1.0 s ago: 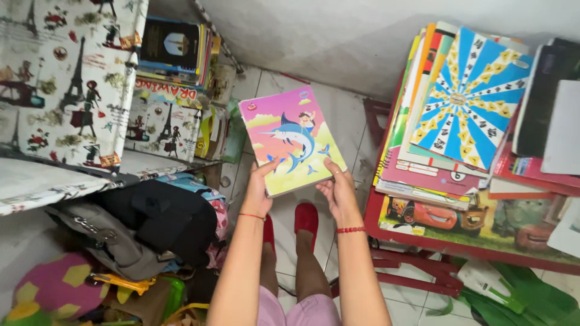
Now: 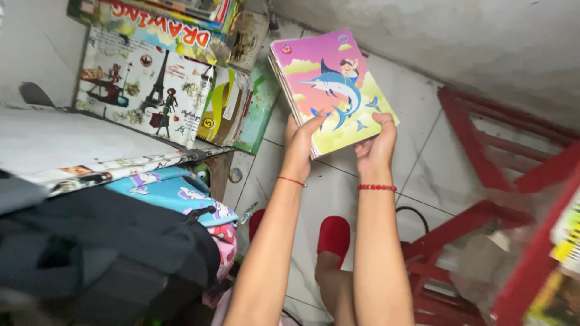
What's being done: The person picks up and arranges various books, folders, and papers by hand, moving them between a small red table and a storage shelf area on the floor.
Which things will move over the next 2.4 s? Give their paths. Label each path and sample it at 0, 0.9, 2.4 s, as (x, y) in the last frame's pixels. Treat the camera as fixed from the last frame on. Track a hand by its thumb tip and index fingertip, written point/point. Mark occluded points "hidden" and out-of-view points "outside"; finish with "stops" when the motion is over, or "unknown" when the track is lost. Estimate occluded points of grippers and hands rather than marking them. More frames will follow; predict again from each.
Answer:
stack of notebooks with pink and yellow swordfish cover: (333, 91) (308, 86) (283, 76)
left hand: (322, 114)/(317, 102) (303, 98)/(298, 90) (284, 92)/(278, 84)
right hand: (376, 114)/(370, 104) (346, 77)/(341, 71) (314, 70)/(310, 64)

